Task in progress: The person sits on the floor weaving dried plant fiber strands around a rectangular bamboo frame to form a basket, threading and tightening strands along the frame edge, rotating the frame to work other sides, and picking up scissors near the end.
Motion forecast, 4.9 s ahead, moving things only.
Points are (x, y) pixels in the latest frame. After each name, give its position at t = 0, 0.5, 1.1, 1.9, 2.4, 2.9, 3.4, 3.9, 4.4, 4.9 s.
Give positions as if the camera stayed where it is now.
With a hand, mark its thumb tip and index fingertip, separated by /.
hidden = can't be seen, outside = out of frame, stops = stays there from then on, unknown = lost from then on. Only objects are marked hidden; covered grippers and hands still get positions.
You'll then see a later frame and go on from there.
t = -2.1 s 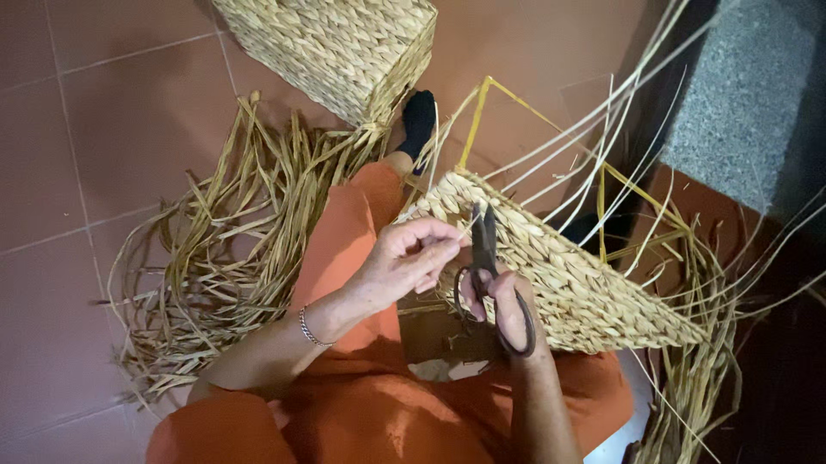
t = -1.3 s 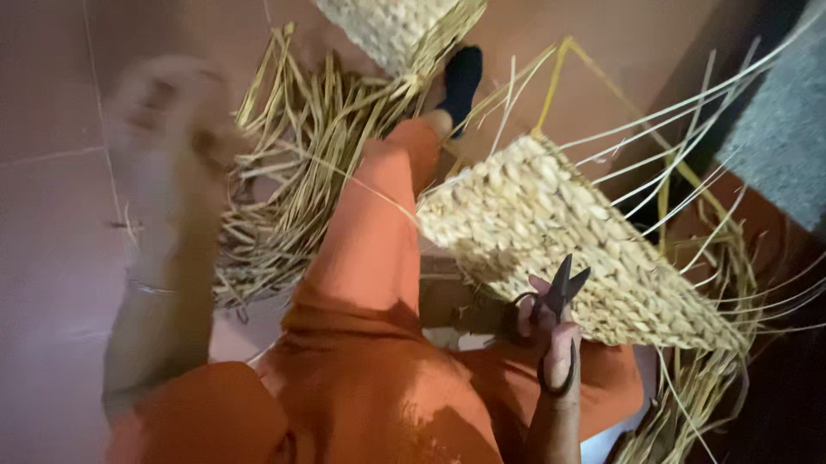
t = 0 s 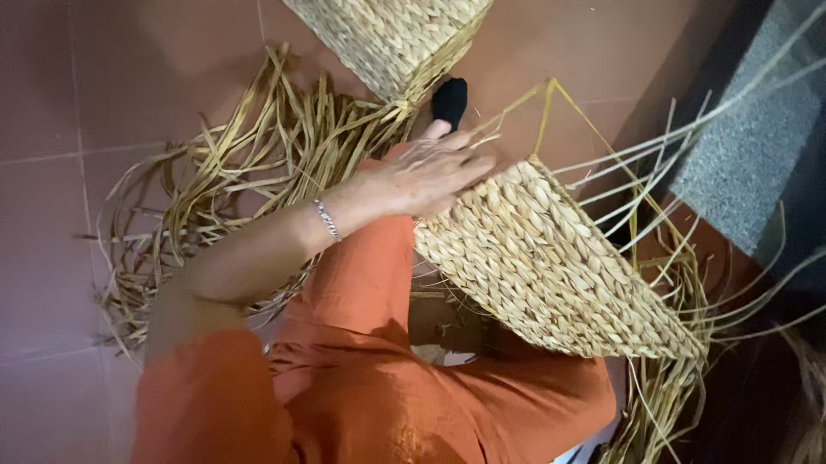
partly woven basket with yellow frame: (549, 245) (541, 253) (528, 255) (514, 252) (544, 251) (556, 261) (560, 251) (563, 172) (617, 160) (598, 170)
left hand: (456, 189)/(496, 157) (468, 161)/(480, 155) (443, 199)/(438, 199) (444, 177)/(453, 173) (467, 172)/(472, 161) (477, 177)/(469, 148) (479, 149)/(480, 137) (405, 122)/(421, 114) (518, 196)/(518, 149) (532, 213)/(529, 188)

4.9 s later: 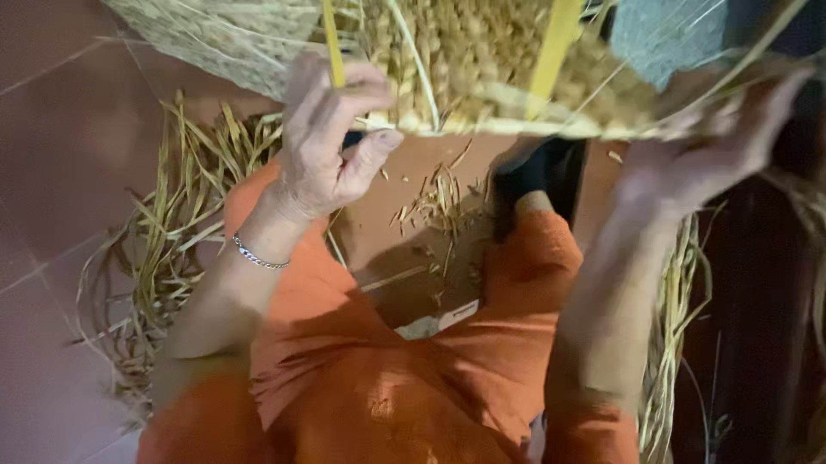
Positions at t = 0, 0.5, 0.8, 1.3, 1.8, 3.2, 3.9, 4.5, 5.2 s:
partly woven basket with yellow frame: (503, 71) (484, 190) (490, 202) (513, 195) (511, 187) (516, 189) (527, 189) (521, 183) (524, 181)
left hand: (384, 136)/(373, 112) (382, 176)/(384, 197) (406, 173)/(406, 190) (510, 279)/(517, 242) (559, 237)/(549, 231) (530, 225)/(538, 219) (474, 225)/(483, 211) (442, 235)/(454, 239) (496, 201)/(503, 174)
right hand: (784, 100)/(719, 106) (593, 255)/(574, 260) (565, 277)/(567, 268) (560, 272)/(564, 269) (561, 263)/(569, 262) (573, 254)/(580, 249) (557, 258)/(575, 254) (527, 236)/(535, 224) (534, 232)/(538, 221)

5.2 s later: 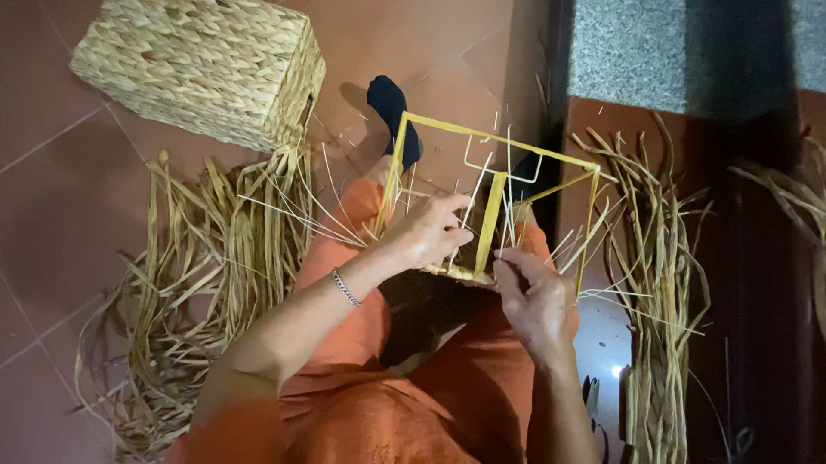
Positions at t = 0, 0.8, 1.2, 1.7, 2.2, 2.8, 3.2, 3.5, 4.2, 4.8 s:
left hand: (464, 234)/(470, 205) (477, 256)/(473, 255) (479, 254)/(481, 233) (373, 261)/(374, 255) (391, 235)/(385, 206) (438, 191)/(430, 185) (439, 168)/(433, 158) (444, 133)/(440, 134) (419, 234)/(422, 239) (417, 253)/(416, 258)
right hand: (502, 264)/(506, 252) (505, 271)/(507, 263) (500, 270)/(511, 248) (480, 271)/(480, 266) (433, 248)/(442, 218) (450, 241)/(452, 234) (448, 223)/(452, 214) (454, 213)/(458, 212) (456, 255)/(448, 254) (457, 252)/(452, 253)

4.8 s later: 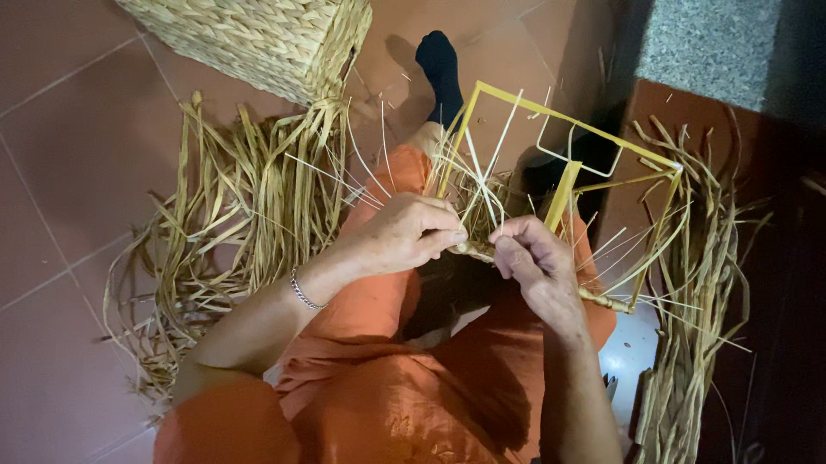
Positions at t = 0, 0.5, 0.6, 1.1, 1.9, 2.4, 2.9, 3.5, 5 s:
partly woven basket with yellow frame: (549, 206) (551, 197) (552, 198) (545, 204) (543, 208) (538, 214) (550, 233) (539, 225) (547, 214)
left hand: (463, 236)/(460, 241) (496, 172)/(495, 168) (495, 159)/(495, 156) (527, 115)/(515, 117) (517, 104)/(499, 97) (514, 108)/(512, 87) (457, 256)/(461, 253) (569, 285)/(554, 282) (437, 219)/(434, 214)
right hand: (503, 239)/(496, 240) (517, 189)/(517, 182) (511, 180)/(511, 174) (504, 174)/(508, 173) (526, 183)/(526, 182) (450, 338)/(453, 328) (586, 340)/(602, 335) (576, 309)/(606, 292) (493, 269)/(500, 238)

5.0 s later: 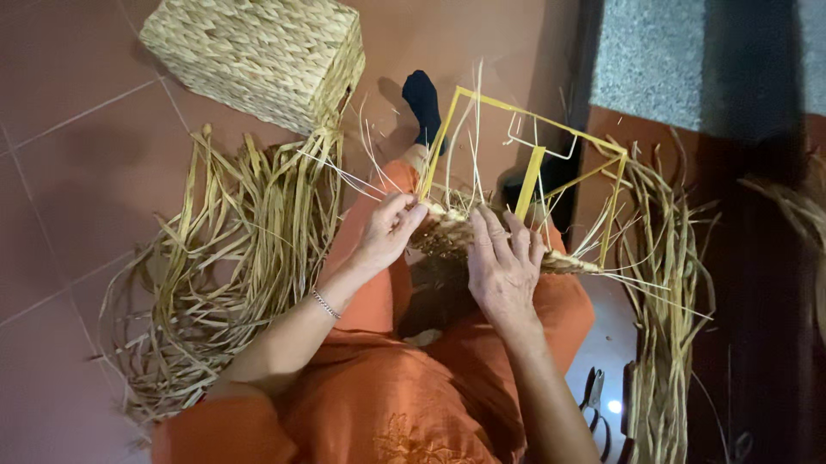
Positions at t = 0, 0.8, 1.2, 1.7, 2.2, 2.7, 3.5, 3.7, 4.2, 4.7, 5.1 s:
partly woven basket with yellow frame: (516, 193) (523, 188) (515, 182) (503, 139) (474, 112) (426, 63) (480, 135) (486, 155) (458, 195) (472, 191) (475, 192)
left hand: (425, 210)/(422, 208) (424, 213)/(419, 172) (392, 212)/(374, 176) (335, 174)/(332, 165) (292, 89)/(296, 95) (246, 12)/(246, 16) (494, 219)/(495, 204) (484, 242)/(496, 229) (470, 266)/(472, 260) (495, 278)/(493, 256) (506, 261)/(505, 258)
right hand: (475, 243)/(478, 210) (448, 223)/(451, 202) (451, 174)/(465, 146) (687, 88)/(720, 60) (705, 118)/(730, 111) (638, 112)/(649, 104) (528, 188)/(527, 173) (505, 198)/(503, 188) (482, 236)/(479, 228) (526, 305)/(529, 295) (543, 291)/(551, 285)

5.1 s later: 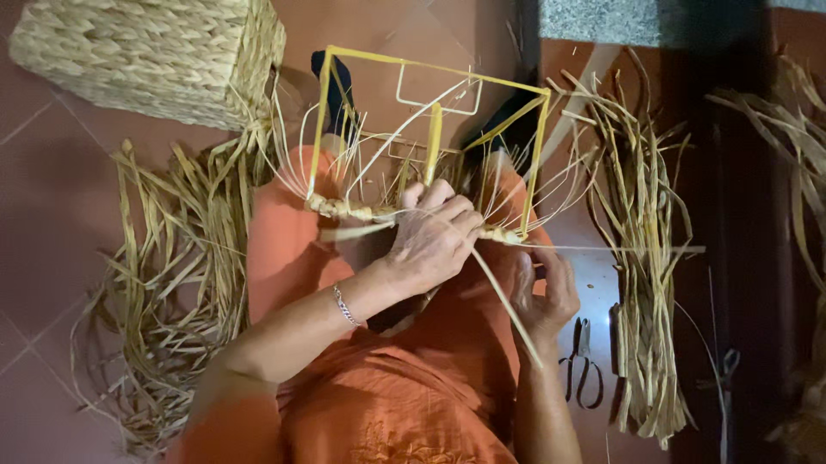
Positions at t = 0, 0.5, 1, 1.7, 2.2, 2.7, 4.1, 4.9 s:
partly woven basket with yellow frame: (429, 161) (424, 163) (422, 165) (425, 153) stops
left hand: (478, 230)/(476, 227) (478, 215)/(479, 200) (475, 213)/(475, 180) (425, 290)/(430, 266) (403, 212)/(399, 179) (371, 194)/(363, 177) (407, 218)/(408, 214) (390, 226)/(406, 210)
right hand: (523, 253)/(531, 247) (508, 208)/(510, 198) (501, 200)/(511, 182) (472, 239)/(474, 226) (462, 220)/(473, 217) (475, 197)/(475, 196) (473, 216)/(458, 215) (502, 214)/(485, 213)

